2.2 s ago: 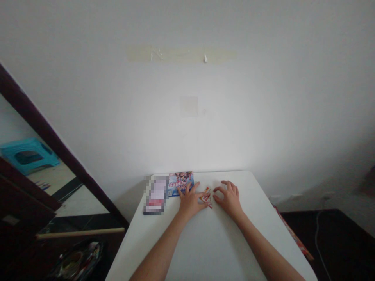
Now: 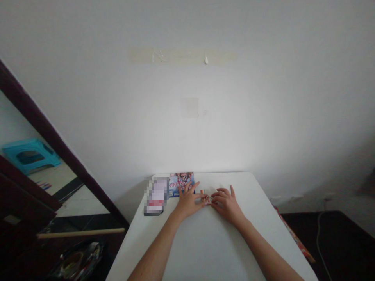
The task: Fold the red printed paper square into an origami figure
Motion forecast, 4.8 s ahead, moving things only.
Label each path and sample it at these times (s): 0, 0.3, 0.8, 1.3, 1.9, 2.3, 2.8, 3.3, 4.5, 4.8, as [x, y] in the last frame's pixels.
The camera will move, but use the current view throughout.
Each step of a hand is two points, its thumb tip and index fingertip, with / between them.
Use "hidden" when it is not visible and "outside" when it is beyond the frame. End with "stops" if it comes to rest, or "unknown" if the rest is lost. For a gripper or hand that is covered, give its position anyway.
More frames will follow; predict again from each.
right hand: [212, 205]/[212, 204] [212, 204]/[211, 204] [214, 200]/[211, 201] [211, 200]/[211, 198] [211, 198]/[210, 199] [212, 198]/[210, 199] [213, 198]/[210, 199] [213, 198]/[210, 200] [211, 196]/[210, 199] [209, 197]/[210, 199]

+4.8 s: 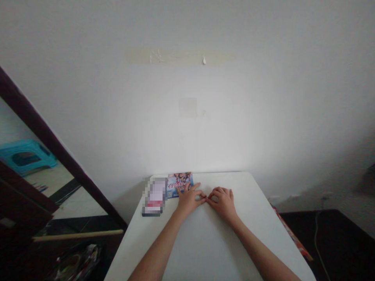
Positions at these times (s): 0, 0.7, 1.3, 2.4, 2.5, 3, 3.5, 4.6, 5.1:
left hand: [205, 200]/[204, 198] [203, 201]/[204, 198] [203, 202]/[205, 198] [202, 196]/[204, 195] [202, 196]/[203, 196] [204, 199]/[203, 197] [208, 208]/[204, 196] [206, 205]/[204, 195] [202, 196]/[203, 195]
right hand: [208, 198]/[209, 199] [213, 201]/[209, 199] [220, 203]/[210, 200] [213, 203]/[211, 203] stops

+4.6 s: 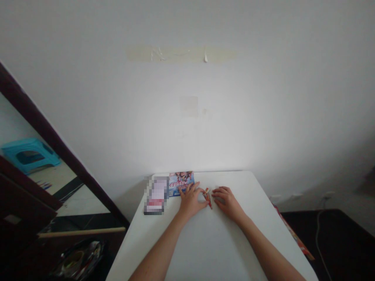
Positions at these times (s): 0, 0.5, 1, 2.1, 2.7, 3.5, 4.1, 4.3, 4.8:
left hand: [207, 203]/[205, 194] [203, 195]/[205, 194] [204, 196]/[204, 195] [210, 208]/[204, 195] [206, 198]/[206, 191] [206, 198]/[208, 192] stops

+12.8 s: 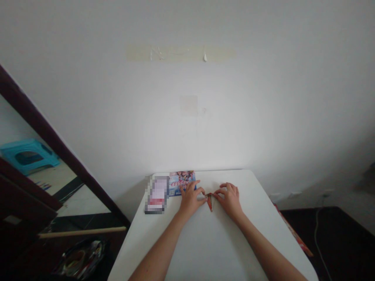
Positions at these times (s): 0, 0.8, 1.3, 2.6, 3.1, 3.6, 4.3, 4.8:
right hand: [215, 194]/[215, 195] [215, 199]/[211, 193] [215, 199]/[210, 193] [217, 194]/[217, 195] [218, 201]/[214, 200] [217, 204]/[215, 202] [216, 205]/[215, 203] [216, 198]/[215, 199]

